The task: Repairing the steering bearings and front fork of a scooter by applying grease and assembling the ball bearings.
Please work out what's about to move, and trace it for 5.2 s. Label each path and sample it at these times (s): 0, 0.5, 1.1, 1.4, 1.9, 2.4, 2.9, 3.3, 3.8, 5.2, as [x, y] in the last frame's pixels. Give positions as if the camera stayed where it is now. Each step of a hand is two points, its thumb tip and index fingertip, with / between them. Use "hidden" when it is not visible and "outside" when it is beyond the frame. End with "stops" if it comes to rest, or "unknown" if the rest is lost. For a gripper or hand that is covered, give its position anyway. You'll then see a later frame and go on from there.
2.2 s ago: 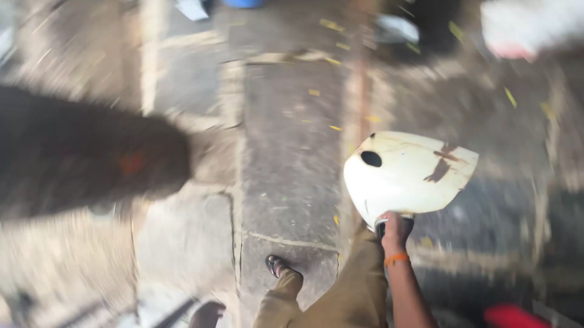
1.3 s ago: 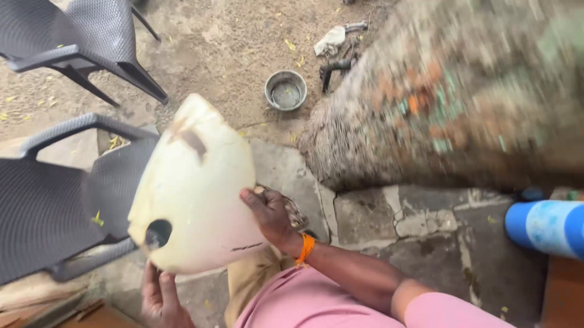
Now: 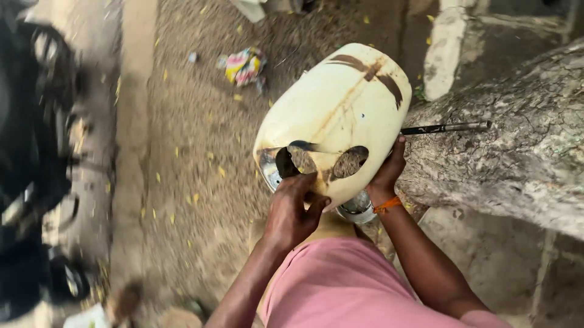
white scooter front fender with burn mark: [333, 123] [258, 102] [330, 154] [333, 179] [318, 168] [346, 188] [345, 132] [358, 135] [338, 95] [318, 105]
black scooter front fork with steering stem: [429, 129] [429, 129] [429, 129] [429, 129] [354, 101] [359, 96] hidden hidden hidden [366, 80]
left hand: [326, 201]/[315, 176] [224, 158]/[228, 141] [323, 135]/[339, 121] [370, 71]/[371, 70] [389, 94]/[393, 86] [373, 93]/[381, 90] [349, 90]/[359, 88] [358, 85]/[363, 93] [344, 86]/[350, 93] [314, 80]/[326, 83]
right hand: [403, 137]/[384, 131] [311, 157]/[288, 152] [340, 208]/[333, 193] [355, 218]/[352, 202] [326, 199]/[333, 190] [320, 224]/[328, 212] [338, 172]/[351, 159] [345, 166]/[355, 155] [349, 129]/[358, 118] [336, 134]/[342, 123]

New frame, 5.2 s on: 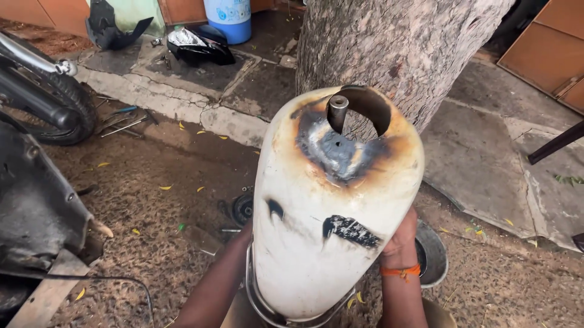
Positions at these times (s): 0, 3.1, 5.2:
white scooter front fender with burn mark: [330, 200] [326, 245] [339, 226]
right hand: [396, 190]/[380, 175] [371, 241]/[364, 238] [358, 247]/[343, 246]

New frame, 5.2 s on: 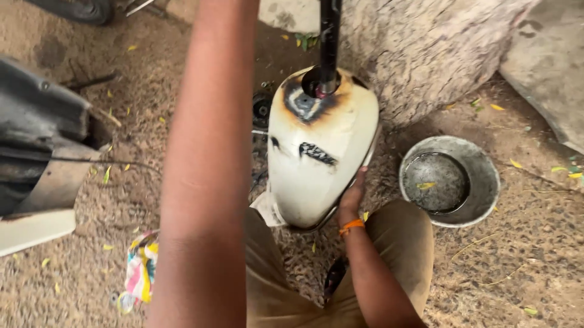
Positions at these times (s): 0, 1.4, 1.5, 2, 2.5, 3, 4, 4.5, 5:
white scooter front fender with burn mark: [319, 146] [309, 158] [310, 158] [299, 158] [199, 125] [238, 170] [236, 159] [246, 171] [259, 168]
black scooter front fork with steering stem: hidden hidden hidden hidden [332, 100] [343, 119] [359, 147] [344, 138] [381, 59]
right hand: [365, 169]/[354, 164] [362, 164]/[349, 160] [362, 164]/[349, 160] [371, 169]/[356, 163] [360, 115]/[369, 95] [347, 151]/[356, 129] [340, 125]/[340, 114] [335, 122]/[338, 107] [334, 125]/[342, 112]

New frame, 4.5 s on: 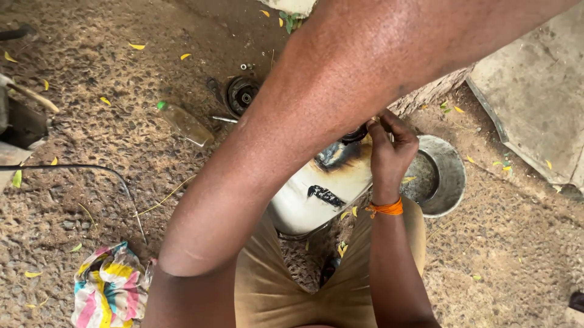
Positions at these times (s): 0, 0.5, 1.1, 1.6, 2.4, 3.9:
white scooter front fender with burn mark: [321, 187] [319, 178] [337, 161] [342, 155] [345, 149] [343, 119]
black scooter front fork with steering stem: [356, 135] [403, 41] stops
left hand: [455, 48]/outside [395, 15]/outside [355, 175]/[319, 110] [368, 151]/[338, 88] [378, 131]/[347, 72] outside
right hand: [374, 123]/[379, 107] [375, 127]/[380, 113] [383, 123]/[389, 103] [399, 103]/[400, 89] [410, 89]/[406, 77] outside

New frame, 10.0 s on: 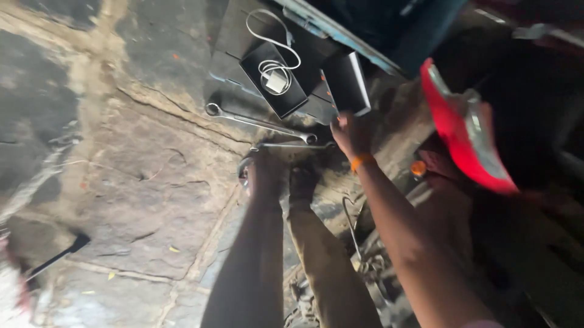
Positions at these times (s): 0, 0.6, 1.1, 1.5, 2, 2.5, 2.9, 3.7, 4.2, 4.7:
black box tray with white charger and cable: [274, 80] [232, 106] [245, 100] [292, 74] [292, 74] [292, 74] [292, 74] hidden hidden hidden
black box lid with orange marks: [346, 86] [384, 125] [320, 77] [330, 85] [330, 85] [330, 85] [330, 85] hidden hidden hidden
small metal fastener: hidden hidden hidden hidden hidden [162, 164] [122, 292] outside outside outside
left hand: [273, 150]/[263, 152] [226, 124]/[225, 120] [240, 120]/[238, 115] [268, 142]/[261, 142] outside [251, 325]/[236, 324] outside outside outside outside
right hand: [330, 125]/[338, 126] [363, 142]/[363, 140] [311, 104]/[316, 104] [347, 160]/[353, 156] [384, 192]/[385, 190] [174, 166]/[164, 158] [199, 288]/[198, 285] outside outside outside

